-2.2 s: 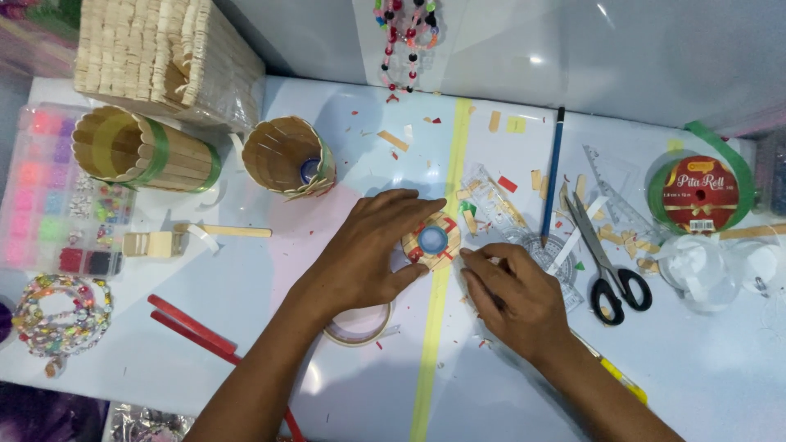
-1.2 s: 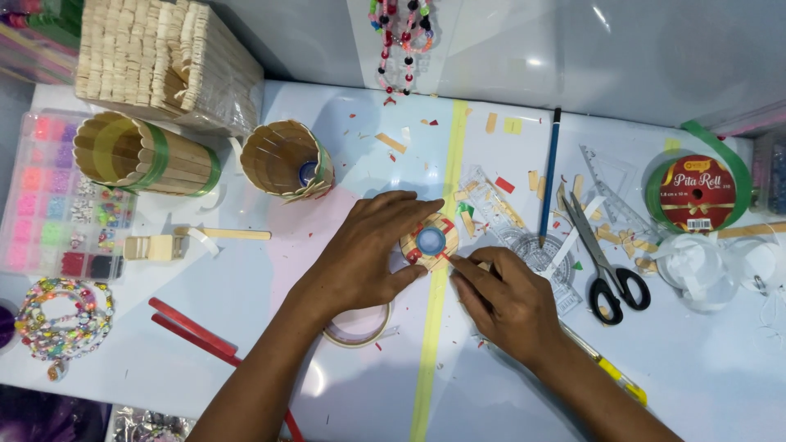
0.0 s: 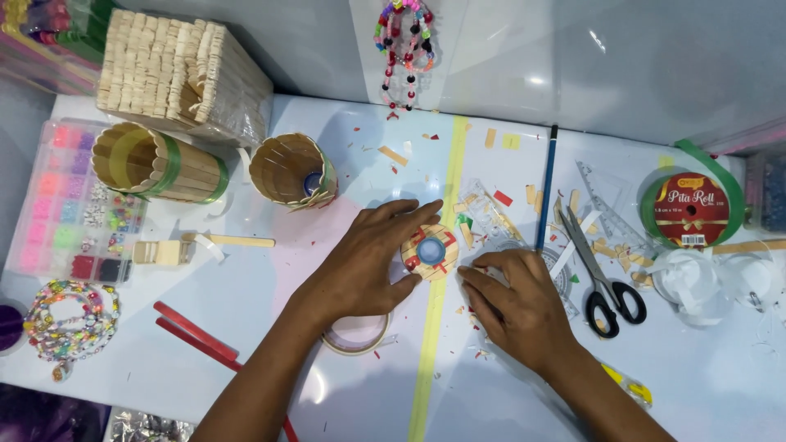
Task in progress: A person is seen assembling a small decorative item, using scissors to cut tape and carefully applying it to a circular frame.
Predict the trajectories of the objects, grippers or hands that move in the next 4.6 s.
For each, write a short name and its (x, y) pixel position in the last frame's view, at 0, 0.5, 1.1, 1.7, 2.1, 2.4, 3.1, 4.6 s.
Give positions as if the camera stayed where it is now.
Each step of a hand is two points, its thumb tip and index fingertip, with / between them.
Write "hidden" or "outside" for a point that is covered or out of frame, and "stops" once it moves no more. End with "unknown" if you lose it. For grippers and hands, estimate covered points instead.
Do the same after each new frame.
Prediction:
right hand: (466, 284)/(461, 270) (460, 277)/(447, 270) (456, 280)/(443, 275) (462, 276)/(449, 268) (471, 275)/(460, 269) (482, 277)/(472, 272) (456, 282)/(451, 279) (461, 286)/(455, 281)

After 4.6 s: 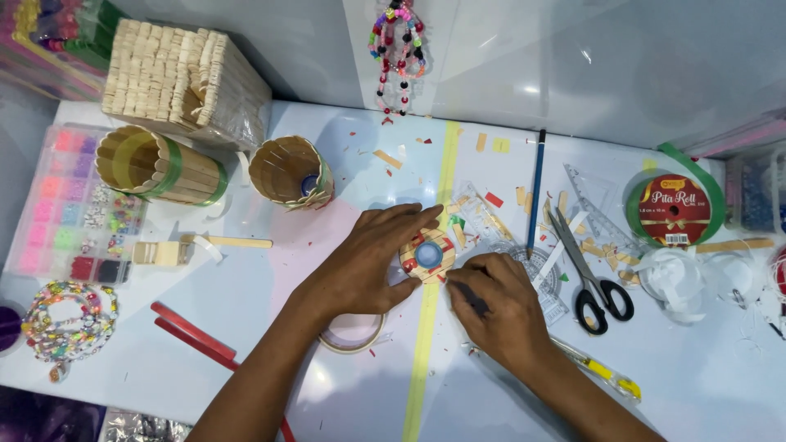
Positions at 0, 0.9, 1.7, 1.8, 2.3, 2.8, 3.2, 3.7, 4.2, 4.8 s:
tiny red strip piece: hidden hidden hidden hidden hidden hidden hidden (504, 254) (585, 248) hidden
left hand: (406, 286)/(439, 211) (414, 284)/(438, 212) (419, 282)/(437, 211) (418, 283)/(437, 212) (418, 283)/(437, 210) (417, 283)/(438, 210) (415, 284)/(438, 213) (412, 281)/(434, 205) (472, 288)/(488, 271) (520, 293)/(527, 279)
right hand: (454, 283)/(447, 278) (441, 299)/(441, 290) (435, 291)/(431, 271) (435, 292)/(431, 275) (437, 284)/(430, 268) (437, 282)/(441, 280) (437, 282)/(443, 281) (509, 260)/(511, 256) (588, 257)/(594, 241) (676, 247)/(684, 238)

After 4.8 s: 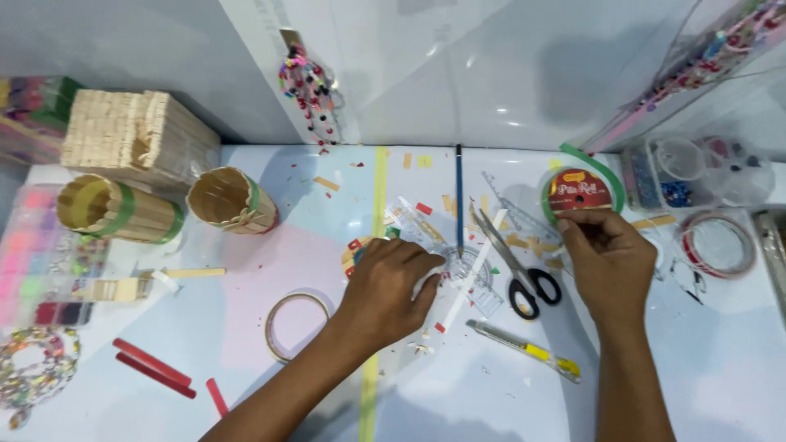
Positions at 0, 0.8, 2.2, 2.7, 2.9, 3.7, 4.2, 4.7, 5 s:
roll of white tape: (298, 327) (299, 317) (423, 287) (428, 302) (441, 301) (414, 322) (422, 327) stops
left hand: (435, 278)/(440, 265) (304, 290)/(306, 289) (397, 262)/(402, 249) (397, 266)/(402, 265) (399, 276)/(401, 273) (418, 293)/(419, 286) (424, 295)/(428, 285) stops
right hand: (564, 222)/(569, 214) (493, 257)/(492, 245) (431, 314)/(430, 310) (445, 322)/(442, 315) (456, 332)/(452, 327) (431, 301)/(429, 296) (435, 301)/(437, 291) stops

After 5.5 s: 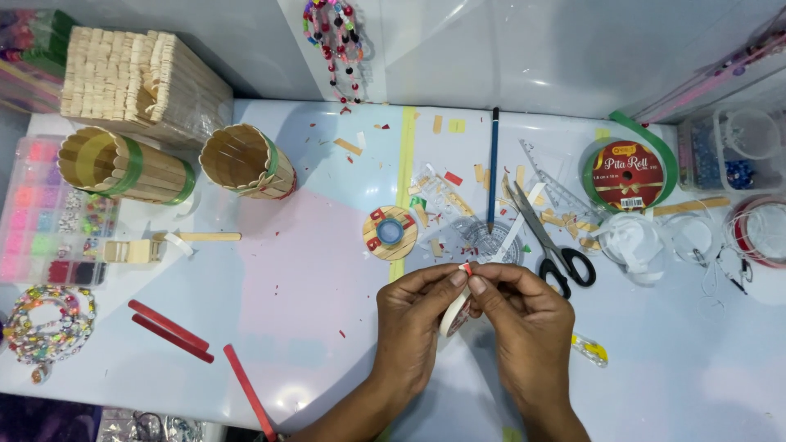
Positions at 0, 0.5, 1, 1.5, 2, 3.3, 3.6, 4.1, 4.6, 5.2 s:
roll of white tape: (456, 307) (458, 308) (457, 308) (460, 307) (460, 306) (447, 309) (446, 305) (496, 309) (464, 291) (340, 263)
tiny red strip piece: (467, 269) (470, 269) (471, 269) (468, 268) (469, 266) (430, 269) (423, 271) hidden hidden hidden
left hand: (464, 278)/(468, 265) (468, 280)/(471, 267) (467, 279)/(473, 268) (464, 276)/(468, 263) (466, 276)/(470, 263) (432, 274)/(438, 267) (424, 278)/(429, 271) (416, 281)/(423, 278) (422, 321)/(422, 327) (354, 318)/(357, 314)
right hand: (471, 281)/(475, 270) (474, 280)/(475, 270) (473, 277)/(475, 269) (477, 279)/(474, 269) (474, 277)/(471, 273) (428, 343)/(444, 268) (436, 341)/(441, 261) (504, 336)/(453, 283) (457, 317)/(443, 293) (308, 275)/(313, 244)

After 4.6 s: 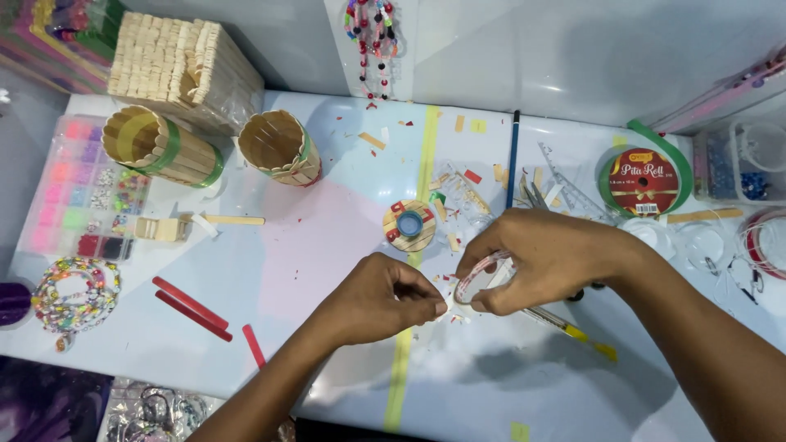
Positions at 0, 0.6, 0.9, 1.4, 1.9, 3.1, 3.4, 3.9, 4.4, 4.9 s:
roll of white tape: (485, 280) (366, 248) (361, 251) (361, 252) (363, 251) (372, 254) stops
tiny red strip piece: hidden (416, 275) (416, 275) (415, 276) (417, 273) (408, 297) stops
left hand: (443, 307)/(442, 313) (375, 303)/(377, 300) (383, 291)/(388, 294) (383, 290)/(389, 292) (386, 291)/(392, 292) (403, 293)/(405, 293) stops
right hand: (479, 303)/(463, 282) (339, 254)/(340, 228) (370, 200)/(369, 184) (420, 280)/(417, 274) (425, 277)/(425, 275) (413, 295)/(413, 295) (412, 295)/(410, 295) (411, 294)/(409, 294) (410, 293)/(410, 293) (417, 289)/(415, 289)

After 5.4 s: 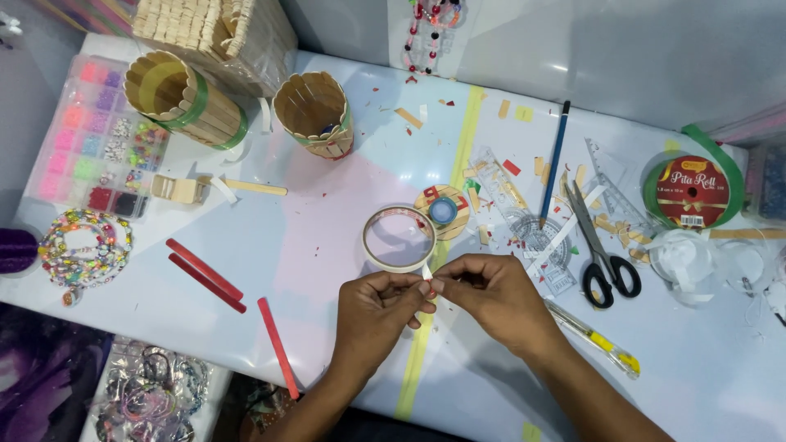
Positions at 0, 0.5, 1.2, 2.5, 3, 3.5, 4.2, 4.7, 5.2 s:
black-handled scissors: (598, 253) (598, 253) (599, 250) (486, 304) (469, 296) (465, 293) (463, 292) (455, 306) (454, 358)
tiny red strip piece: (431, 287) (424, 281) (414, 272) (409, 280) (410, 279) (411, 280) (411, 280) (392, 265) hidden
tiny red strip piece: hidden hidden hidden (413, 285) (414, 284) (416, 285) (415, 284) (394, 268) hidden
left hand: (431, 284)/(430, 282) (425, 282)/(426, 281) (411, 276)/(414, 267) (411, 286)/(371, 213) (414, 286)/(358, 214) (415, 287)/(363, 213) (415, 287)/(361, 214) (394, 275)/(364, 197) (376, 253)/(366, 204)
right hand: (433, 281)/(428, 282) (424, 284)/(421, 290) (593, 284)/(611, 247) (515, 298)/(493, 313) (492, 295)/(463, 302) (485, 300)/(459, 301) (485, 299)/(459, 296) (480, 320)/(456, 309) (484, 380)/(452, 359)

